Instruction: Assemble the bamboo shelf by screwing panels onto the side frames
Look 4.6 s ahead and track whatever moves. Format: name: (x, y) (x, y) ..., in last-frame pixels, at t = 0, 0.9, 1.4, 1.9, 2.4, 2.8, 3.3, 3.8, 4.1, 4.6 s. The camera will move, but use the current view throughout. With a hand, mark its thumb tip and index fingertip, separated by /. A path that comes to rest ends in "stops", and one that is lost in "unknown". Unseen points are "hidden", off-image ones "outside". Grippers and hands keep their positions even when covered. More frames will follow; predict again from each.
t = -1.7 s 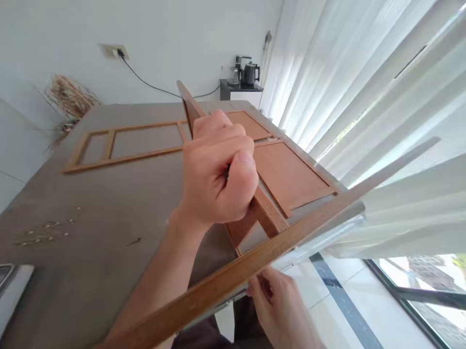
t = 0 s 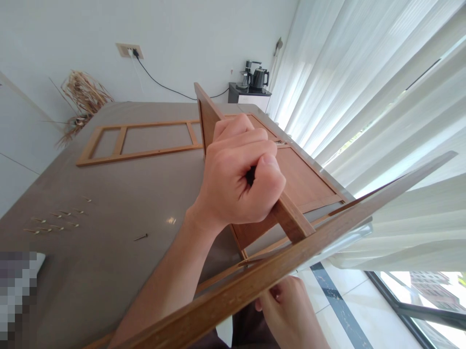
bamboo shelf panel: (248, 204) (256, 166) (259, 170) (259, 174) (255, 173) (255, 179) (252, 182) (250, 192) (243, 190) (241, 193)
bamboo side frame: (288, 260) (296, 243) (298, 245) (299, 245) (299, 247) (300, 249) (297, 251) (292, 256) (288, 258) (286, 261)
left hand: (279, 152)/(248, 184) (289, 158)/(249, 186) (292, 157)/(251, 183) (282, 156)/(249, 184) (277, 151)/(250, 185) (280, 152)/(249, 184) (273, 155)/(250, 185) (277, 149)/(247, 184) (286, 143)/(248, 183) (278, 145)/(246, 181)
right hand: (254, 269)/(257, 300) (255, 270)/(250, 298) (254, 274)/(254, 295) (250, 278)/(249, 294) (253, 277)/(252, 298) (253, 281)/(250, 298) (256, 279)/(252, 299) (257, 276)/(259, 301) (254, 276)/(256, 299) (257, 269)/(263, 299)

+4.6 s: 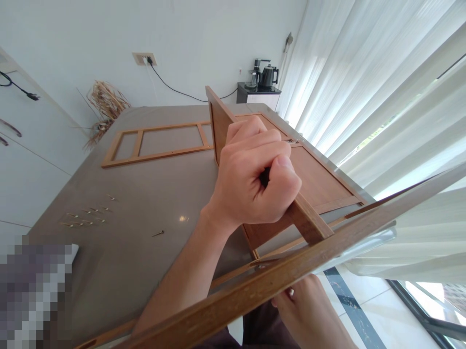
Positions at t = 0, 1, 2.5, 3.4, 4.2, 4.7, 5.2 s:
bamboo shelf panel: (255, 194) (268, 185) (273, 176) (278, 180) (269, 182) (263, 191) (263, 190)
bamboo side frame: (302, 262) (311, 254) (317, 248) (310, 245) (312, 250) (310, 258) (309, 258)
small metal hex key: hidden hidden hidden (273, 278) (263, 281) hidden hidden
left hand: (293, 146)/(260, 182) (299, 152)/(265, 185) (294, 158)/(258, 182) (306, 164)/(261, 187) (294, 160)/(267, 188) (299, 150)/(267, 187) (298, 152)/(265, 188)
right hand: (269, 269)/(275, 300) (268, 271)/(260, 290) (267, 262)/(257, 284) (269, 277)/(261, 300) (264, 280)/(262, 298) (268, 279)/(270, 305) (267, 282)/(267, 304)

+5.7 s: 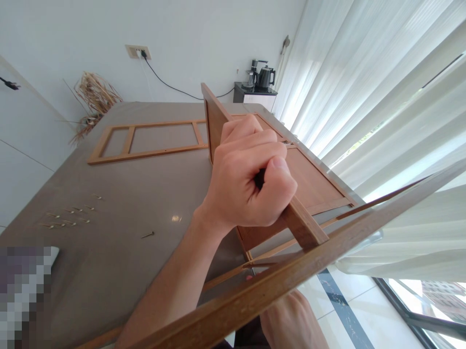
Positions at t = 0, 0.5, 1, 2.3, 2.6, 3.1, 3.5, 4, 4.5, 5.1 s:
bamboo shelf panel: (251, 192) (245, 193) (236, 191) (237, 189) (237, 191) (260, 193) (269, 179) (271, 180) (277, 182) (267, 183)
bamboo side frame: (299, 269) (296, 272) (289, 275) (291, 276) (291, 276) (308, 263) (317, 252) (308, 250) (316, 251) (307, 257)
small metal hex key: hidden hidden (252, 274) hidden hidden hidden hidden (266, 277) hidden hidden
left hand: (291, 148)/(256, 186) (287, 151)/(263, 182) (278, 157)/(253, 187) (298, 148)/(257, 184) (280, 160)/(254, 188) (286, 156)/(255, 185) (297, 167)/(256, 187) (291, 162)/(256, 189) (318, 154)/(254, 189) (283, 158)/(252, 182)
right hand: (261, 285)/(255, 301) (262, 284)/(252, 291) (259, 281)/(255, 299) (254, 270)/(261, 293) (256, 269)/(256, 284) (268, 266)/(262, 285) (276, 263)/(263, 282) (275, 268)/(266, 290) (272, 275)/(269, 295) (272, 279)/(267, 299)

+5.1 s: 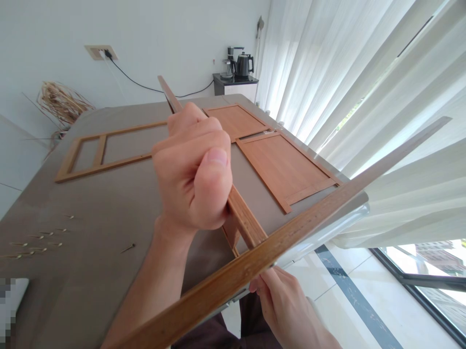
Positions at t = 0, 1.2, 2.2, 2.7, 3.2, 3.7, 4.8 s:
bamboo shelf panel: (215, 179) (218, 176) (220, 183) (219, 178) (216, 175) (209, 189) (198, 195)
bamboo side frame: (258, 258) (262, 253) (260, 248) (259, 252) (262, 252) (254, 262) (246, 269)
left hand: (228, 149)/(200, 181) (230, 152)/(199, 186) (242, 160)/(226, 188) (232, 153)/(205, 186) (237, 147)/(206, 182) (226, 148)/(205, 183) (229, 135)/(202, 182)
right hand: (258, 273)/(255, 293) (261, 259)/(265, 294) (255, 265)/(249, 278) (258, 275)/(245, 271) (261, 278)/(244, 275) (255, 288)/(248, 286) (258, 287)/(247, 284)

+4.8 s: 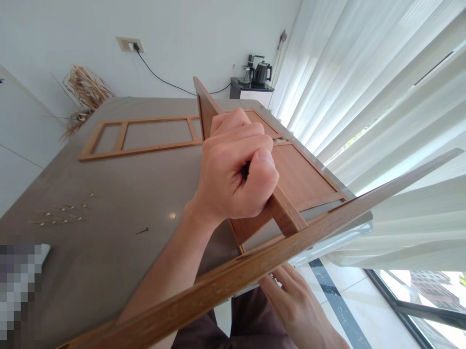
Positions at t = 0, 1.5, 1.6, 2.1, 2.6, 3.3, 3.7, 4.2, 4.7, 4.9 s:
bamboo shelf panel: (242, 186) (239, 187) (240, 187) (238, 187) (238, 185) (240, 184) (250, 178) (256, 176) stops
bamboo side frame: (284, 250) (276, 254) (277, 253) (277, 252) (276, 253) (280, 251) (285, 243) (284, 240) (288, 237) (290, 239)
small metal hex key: hidden (257, 279) (256, 278) hidden hidden hidden (276, 268) (269, 267) stops
left hand: (280, 140)/(243, 176) (285, 143)/(242, 175) (285, 141)/(241, 176) (273, 147)/(243, 179) (265, 152)/(241, 181) (261, 152)/(245, 181) (265, 152)/(246, 182) (274, 154)/(248, 181) (273, 150)/(240, 177) (280, 149)/(243, 178)
right hand: (264, 283)/(252, 280) (259, 290)/(245, 280) (258, 288)/(246, 280) (253, 292)/(248, 289) (249, 294)/(246, 293) (263, 282)/(256, 281) (260, 274)/(253, 270) stops

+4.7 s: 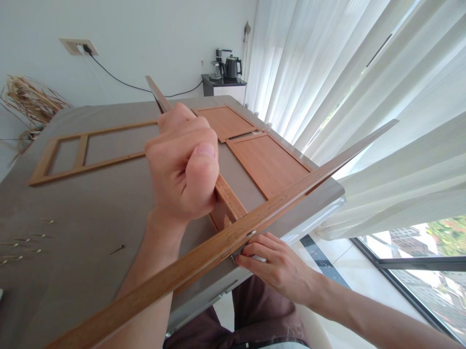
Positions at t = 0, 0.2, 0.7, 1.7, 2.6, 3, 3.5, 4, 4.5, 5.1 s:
bamboo shelf panel: (206, 174) (205, 174) (201, 179) (183, 184) (180, 183) (178, 185) (174, 185) (172, 184) (176, 185) (171, 184)
bamboo side frame: (244, 228) (243, 229) (239, 234) (224, 248) (223, 248) (221, 250) (221, 256) (219, 255) (222, 258) (215, 261)
left hand: (215, 144)/(194, 176) (218, 141)/(196, 177) (216, 141)/(197, 176) (213, 134)/(193, 179) (213, 135)/(188, 178) (214, 132)/(190, 179) (213, 145)/(189, 179) (211, 141)/(187, 180) (222, 133)/(193, 176) (213, 135)/(186, 178)
right hand: (245, 264)/(236, 262) (246, 266)/(238, 264) (248, 271)/(236, 263) (245, 268)/(243, 277) (237, 271)/(233, 284) (236, 277)/(232, 291) (238, 274)/(239, 288) (238, 279)/(233, 290) (235, 278)/(235, 290) (246, 272)/(232, 271)

